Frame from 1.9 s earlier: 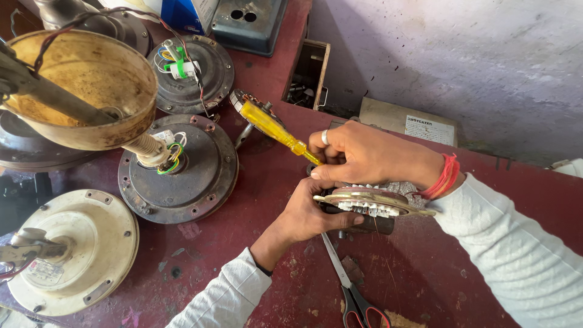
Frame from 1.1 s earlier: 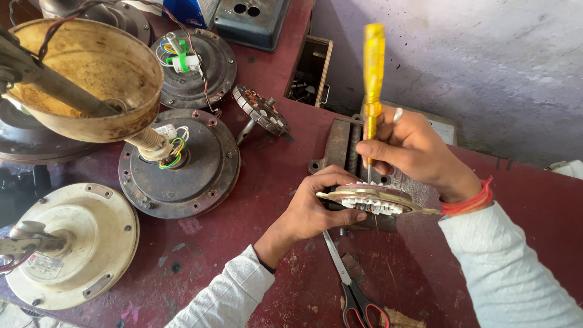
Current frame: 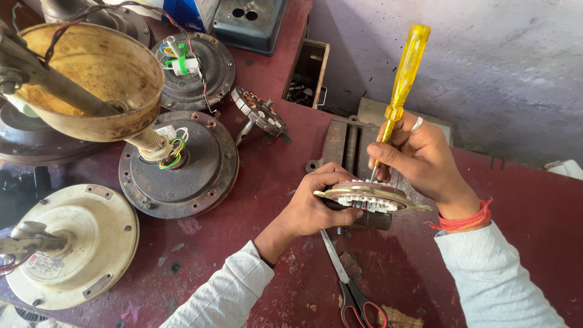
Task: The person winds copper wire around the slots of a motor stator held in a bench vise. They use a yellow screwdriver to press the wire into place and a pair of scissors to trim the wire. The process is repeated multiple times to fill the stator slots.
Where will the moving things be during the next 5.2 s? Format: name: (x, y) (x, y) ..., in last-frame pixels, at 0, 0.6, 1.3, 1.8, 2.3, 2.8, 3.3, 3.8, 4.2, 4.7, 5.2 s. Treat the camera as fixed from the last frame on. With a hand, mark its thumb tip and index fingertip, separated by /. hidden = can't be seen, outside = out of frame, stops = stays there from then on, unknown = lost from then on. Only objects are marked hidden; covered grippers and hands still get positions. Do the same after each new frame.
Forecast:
yellow screwdriver: (396, 108) (409, 110) (401, 123) (438, 276) (432, 298) stops
thin copper wire: (369, 223) (369, 223) (369, 223) (366, 225) (362, 227) (359, 228) (353, 258) (350, 243) (357, 228) (358, 224) (353, 228)
left hand: (357, 217)/(360, 191) (360, 218)/(362, 195) (361, 220)/(366, 193) (357, 220)/(354, 196) (356, 226)/(360, 198) (355, 226)/(357, 201) (356, 228)/(359, 196) (313, 217)/(346, 184) (309, 191)/(347, 190) (310, 198)/(349, 189) (350, 229)/(356, 194)
right hand: (374, 148)/(383, 145) (382, 148)/(390, 144) (382, 146)/(388, 149) (426, 284)/(436, 291) (389, 266)/(391, 261) (356, 244)/(360, 244) (345, 327)/outside (349, 280)/(366, 264) (351, 243)/(353, 238) (354, 235)/(359, 235) (349, 244)/(351, 248)

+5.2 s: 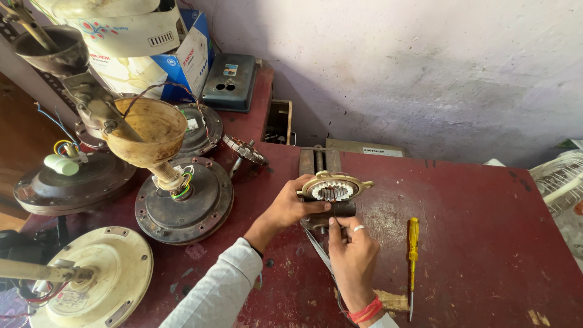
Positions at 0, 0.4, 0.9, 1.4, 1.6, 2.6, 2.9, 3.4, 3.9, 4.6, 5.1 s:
thin copper wire: (334, 211) (334, 236) (336, 270) (332, 262) (331, 227) (332, 211) (327, 195) (327, 194) (327, 194) (322, 207) (319, 209)
left hand: (330, 208)/(331, 185) (332, 208)/(329, 186) (332, 209)/(328, 191) (315, 222)/(314, 178) (298, 227)/(305, 211) (308, 225)/(313, 212) (284, 175)/(307, 178) (303, 175)/(317, 182) (305, 175)/(317, 184) (298, 178)/(317, 179) (305, 210)/(320, 187)
right hand: (333, 223)/(336, 226) (335, 279)/(335, 281) outside (365, 292)/(376, 268) (325, 249)/(336, 236) (343, 209)/(346, 203) (332, 195)/(335, 194) (335, 197)/(341, 200) (333, 194)/(339, 197) (321, 214)/(324, 208) (319, 216)/(321, 209)

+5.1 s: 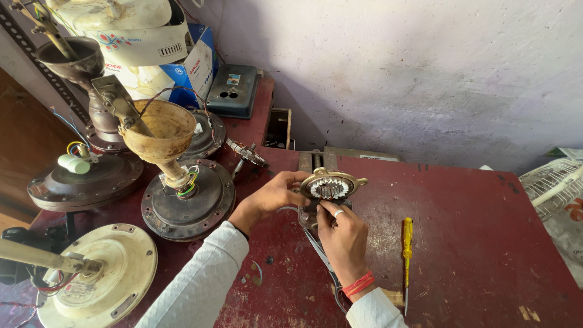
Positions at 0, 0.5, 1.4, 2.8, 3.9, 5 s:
thin copper wire: (320, 203) (326, 204) (335, 215) (332, 199) (324, 211) (345, 261)
left hand: (306, 204)/(321, 184) (323, 205)/(324, 186) (329, 205)/(322, 183) (321, 208)/(323, 185) (328, 201)/(324, 185) (328, 206)/(323, 188)
right hand: (320, 210)/(321, 203) (327, 210)/(329, 210) (333, 229)/(332, 232) (333, 201)/(342, 206) (327, 218)/(332, 217) outside

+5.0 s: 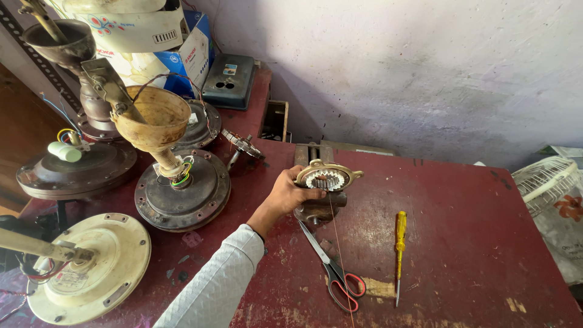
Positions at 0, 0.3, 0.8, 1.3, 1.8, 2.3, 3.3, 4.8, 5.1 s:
thin copper wire: (339, 251) (316, 248) (326, 204) (330, 246) (318, 239) (325, 218) (327, 196) (327, 180) (322, 178)
left hand: (323, 196)/(319, 178) (323, 195)/(320, 176) (321, 195)/(320, 178) (323, 195)/(324, 178) (296, 213)/(303, 197) (320, 226)/(322, 212) (332, 260)/(342, 268) (287, 164)/(305, 159) (297, 154)/(317, 165)
right hand: outside/(348, 325) (359, 275)/(357, 266) (328, 214)/(327, 211) (337, 296)/(338, 284) (313, 252)/(313, 248) (340, 234)/(337, 235) (335, 193)/(337, 196) (331, 180)/(336, 176) (327, 178)/(331, 175)

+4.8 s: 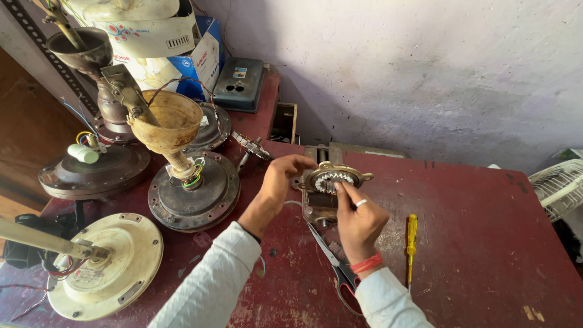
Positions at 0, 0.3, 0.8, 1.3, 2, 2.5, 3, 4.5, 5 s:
thin copper wire: (334, 185) (329, 183) (328, 186) (314, 250) (319, 251) (329, 205) (340, 207) (338, 208) (336, 193)
left hand: (294, 168)/(312, 164) (304, 159)/(324, 170) (316, 158)/(323, 175) (309, 159)/(328, 172) (311, 196)/(326, 179) (327, 199)/(325, 182) stops
right hand: (338, 186)/(343, 181) (334, 183)/(338, 180) (337, 186)/(340, 182) (324, 200)/(326, 195) (324, 206)/(326, 198) (334, 209)/(341, 199) (338, 214)/(336, 220) (342, 221)/(348, 220) (336, 195)/(344, 197)

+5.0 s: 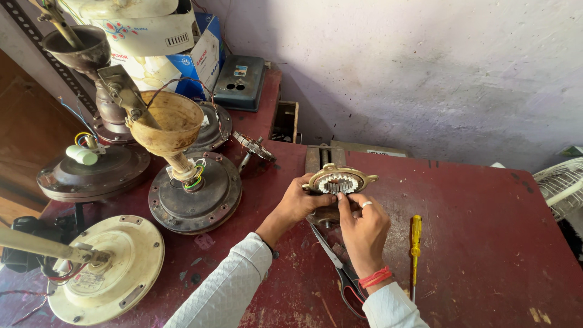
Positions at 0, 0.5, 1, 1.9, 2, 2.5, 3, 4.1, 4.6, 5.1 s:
thin copper wire: (340, 195) (342, 196) (342, 203) (341, 200) (341, 200) (340, 206) (341, 208) (339, 271) (312, 259) (340, 228)
left hand: (334, 199)/(332, 182) (336, 199)/(335, 183) (335, 200)/(336, 182) (334, 201)/(335, 181) (335, 201)/(335, 182) (337, 201)/(336, 182) (337, 201)/(338, 183) (338, 202)/(338, 186) (297, 211)/(295, 182) (320, 235)/(332, 219)
right hand: (340, 196)/(349, 199) (342, 198)/(348, 201) (342, 211)/(345, 202) (345, 214)/(340, 200) (343, 214)/(338, 199) (341, 221)/(345, 207) (337, 227)/(342, 221) outside (318, 252)/(323, 237) (336, 271)/(333, 278)

